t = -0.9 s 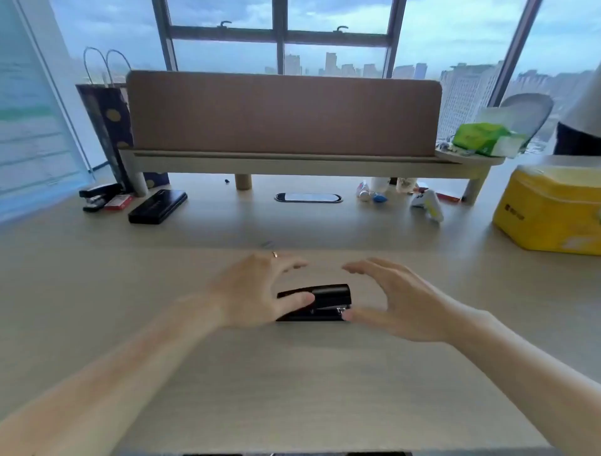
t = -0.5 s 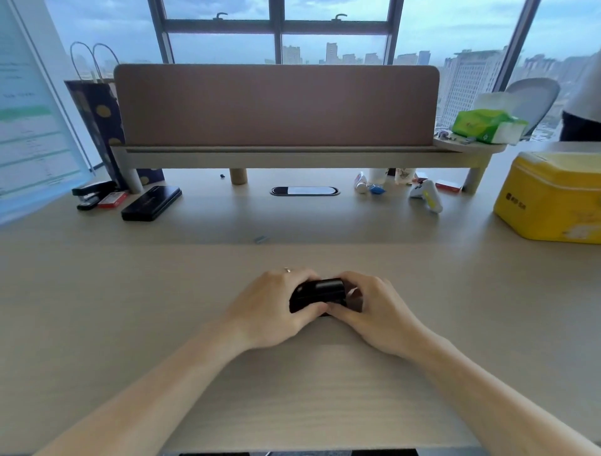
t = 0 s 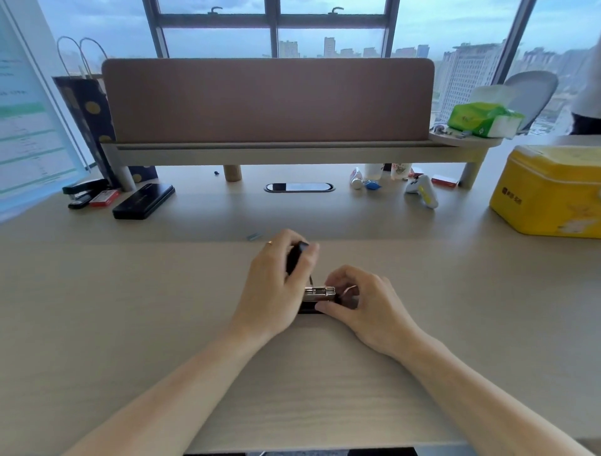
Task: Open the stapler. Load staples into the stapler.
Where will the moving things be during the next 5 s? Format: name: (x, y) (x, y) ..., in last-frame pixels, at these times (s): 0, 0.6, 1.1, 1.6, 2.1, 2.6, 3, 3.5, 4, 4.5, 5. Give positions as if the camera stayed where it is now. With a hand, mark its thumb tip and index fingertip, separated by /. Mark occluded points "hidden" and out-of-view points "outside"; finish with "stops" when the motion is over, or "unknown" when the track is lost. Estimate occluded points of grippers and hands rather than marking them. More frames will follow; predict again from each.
black stapler: (311, 297) (283, 299) (283, 298) (279, 296) (279, 296) (279, 296) (279, 296) (279, 296) (288, 302) (292, 303) (296, 302)
silver strip of staples: (254, 237) (254, 237) (254, 237) (254, 237) (274, 241) (296, 245) (303, 249) (310, 260) (312, 282) (314, 286) (315, 289)
left hand: (314, 246)/(307, 259) (200, 271)/(224, 263) (266, 300)/(266, 288) (253, 236)/(251, 233) (249, 234)/(253, 228) (289, 246)/(297, 239) (302, 251)/(304, 239) (304, 266)/(300, 260) (302, 284)/(303, 281) (300, 286)/(305, 284) (304, 288)/(313, 287)
right hand: (318, 305)/(329, 291) (318, 305)/(325, 298) (318, 303)/(326, 297) (323, 277)/(322, 278) (333, 260)/(328, 266) (324, 237)/(319, 253) (310, 243)/(306, 252) (316, 262)/(317, 257) (327, 298)/(328, 291) (330, 294)/(333, 293) (329, 295)/(333, 292)

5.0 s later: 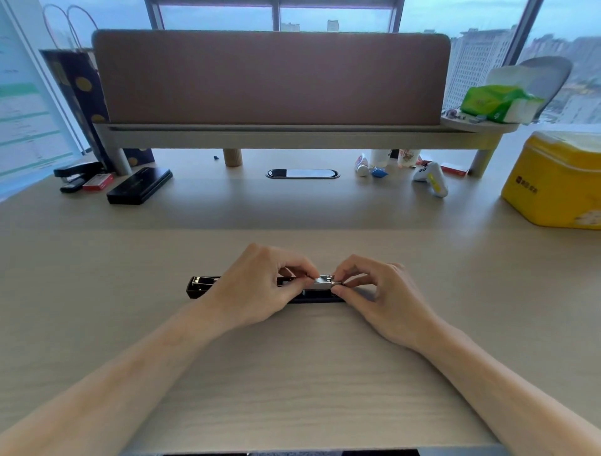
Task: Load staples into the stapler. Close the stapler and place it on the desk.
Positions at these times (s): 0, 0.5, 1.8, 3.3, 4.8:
black stapler: (302, 294) (306, 292) (293, 288) (319, 281) (268, 179)
left hand: (310, 279)/(320, 278) (304, 285)/(305, 279) (275, 270)/(276, 226) (332, 248)/(315, 266) (260, 188)/(251, 182)
right hand: (336, 287)/(340, 284) (337, 287)/(341, 283) (336, 290)/(334, 280) (328, 294)/(338, 264) (314, 251)/(315, 216)

